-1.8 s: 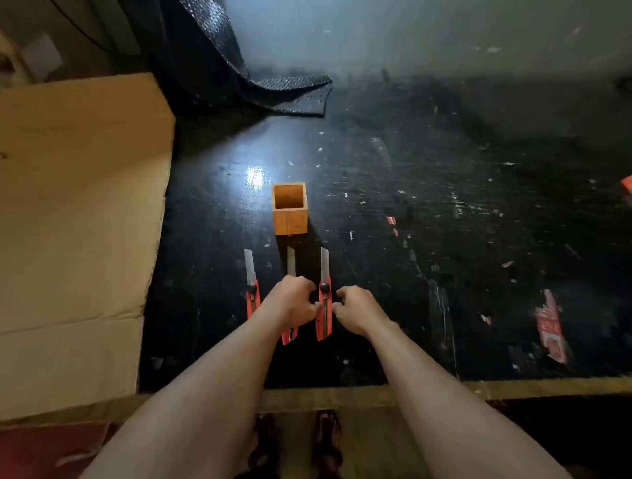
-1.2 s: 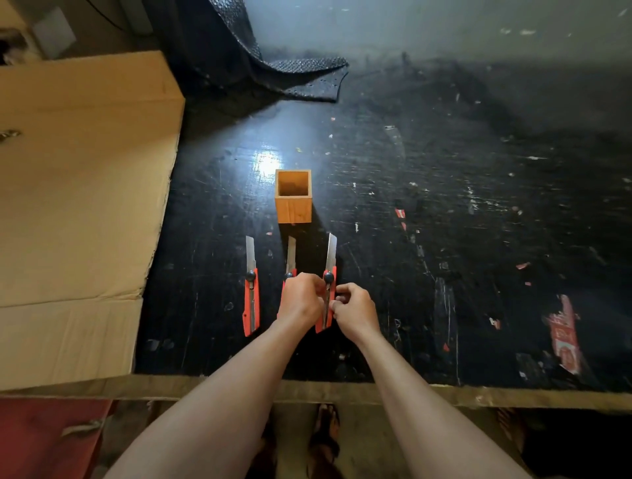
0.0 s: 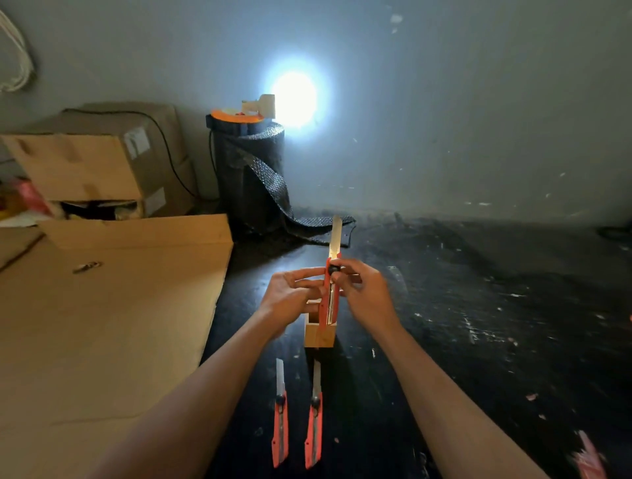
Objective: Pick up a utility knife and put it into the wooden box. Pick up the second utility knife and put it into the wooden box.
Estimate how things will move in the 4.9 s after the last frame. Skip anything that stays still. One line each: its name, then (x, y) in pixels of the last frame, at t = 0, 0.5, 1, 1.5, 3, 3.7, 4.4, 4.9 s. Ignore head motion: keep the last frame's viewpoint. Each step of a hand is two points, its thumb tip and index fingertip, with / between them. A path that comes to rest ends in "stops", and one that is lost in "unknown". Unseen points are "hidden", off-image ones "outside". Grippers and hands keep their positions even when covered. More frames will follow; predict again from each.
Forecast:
red utility knife: (332, 278) (325, 274) (327, 268) (325, 263) (329, 276) (325, 299) (327, 306) (327, 306)
left hand: (323, 293)/(329, 275) (317, 278)/(322, 264) (323, 270)/(326, 255) (320, 267)/(323, 250) (316, 280)/(319, 270) (320, 321)/(320, 301) (316, 348)/(312, 338) (318, 421)/(321, 417)
right hand: (336, 273)/(331, 261) (327, 292)/(321, 282) (328, 296)/(323, 279) (320, 288)/(326, 278) (328, 270)/(339, 256) (326, 291)/(325, 291) (338, 320)/(341, 311) (324, 421)/(324, 410)

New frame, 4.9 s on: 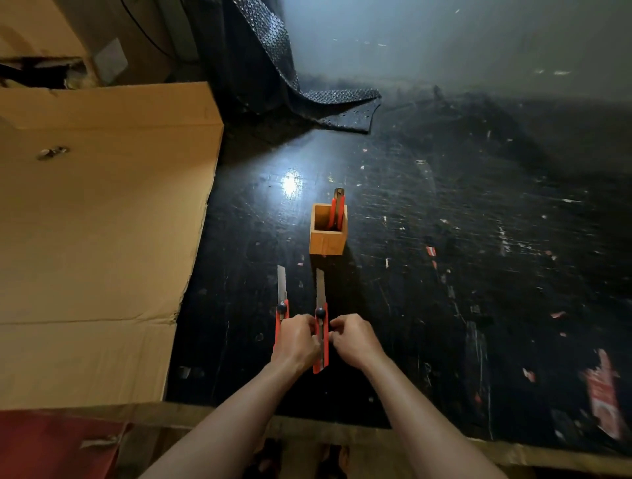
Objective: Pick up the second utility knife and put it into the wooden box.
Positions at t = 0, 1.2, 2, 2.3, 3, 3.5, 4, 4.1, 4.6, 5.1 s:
red utility knife: (321, 326) (345, 158) (353, 123) (359, 119) (366, 112) (369, 114) (359, 137) (358, 146) (347, 181) (323, 212)
left hand: (321, 334)/(324, 329) (332, 189)/(344, 152) (343, 135)/(352, 94) (348, 130)/(359, 81) (355, 120)/(364, 79) (354, 119)/(363, 82) (343, 155)/(355, 112) (344, 158)/(355, 117) (325, 218)/(308, 189) (320, 231)/(316, 208)
right hand: (327, 334)/(328, 321) (357, 166)/(364, 142) (358, 158)/(351, 154) (355, 169)/(352, 146) (363, 168)/(361, 141) (365, 165)/(370, 146) (362, 140)/(376, 124) (360, 138)/(375, 114) (349, 179)/(351, 178) (328, 211)/(325, 208)

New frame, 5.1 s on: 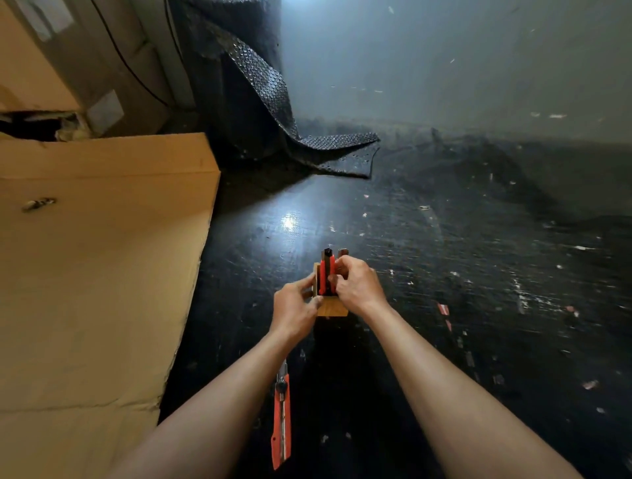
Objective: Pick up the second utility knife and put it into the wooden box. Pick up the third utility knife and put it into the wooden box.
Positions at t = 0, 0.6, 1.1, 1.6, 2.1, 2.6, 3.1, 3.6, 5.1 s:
red utility knife: (281, 407) (281, 407) (281, 407) (283, 395) (332, 296) (376, 242) (374, 247) (371, 243) (368, 230)
left hand: (324, 297)/(318, 270) (319, 301)/(311, 284) (275, 385)/(267, 361) (279, 404)/(285, 384) (320, 317)/(328, 288) (359, 267)/(376, 232) (357, 254)/(370, 221) (357, 248)/(368, 216) (350, 237)/(361, 202)
right hand: (333, 274)/(329, 271) (331, 276)/(330, 272) (296, 388)/(299, 367) (289, 412)/(288, 398) (339, 323)/(341, 303) (390, 230)/(380, 204) (376, 260)/(368, 251) (367, 288)/(362, 278) (356, 281)/(367, 267)

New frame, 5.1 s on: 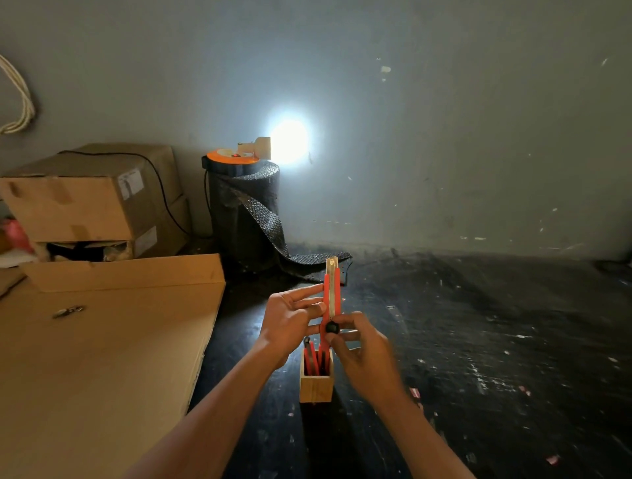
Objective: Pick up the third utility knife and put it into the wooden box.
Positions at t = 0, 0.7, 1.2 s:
red utility knife: (332, 301) (331, 332) (326, 351)
left hand: (323, 307)/(328, 287) (315, 365)/(295, 343) (314, 372)/(312, 357)
right hand: (327, 333)/(333, 323) (333, 326)/(333, 325) (327, 347)/(325, 347)

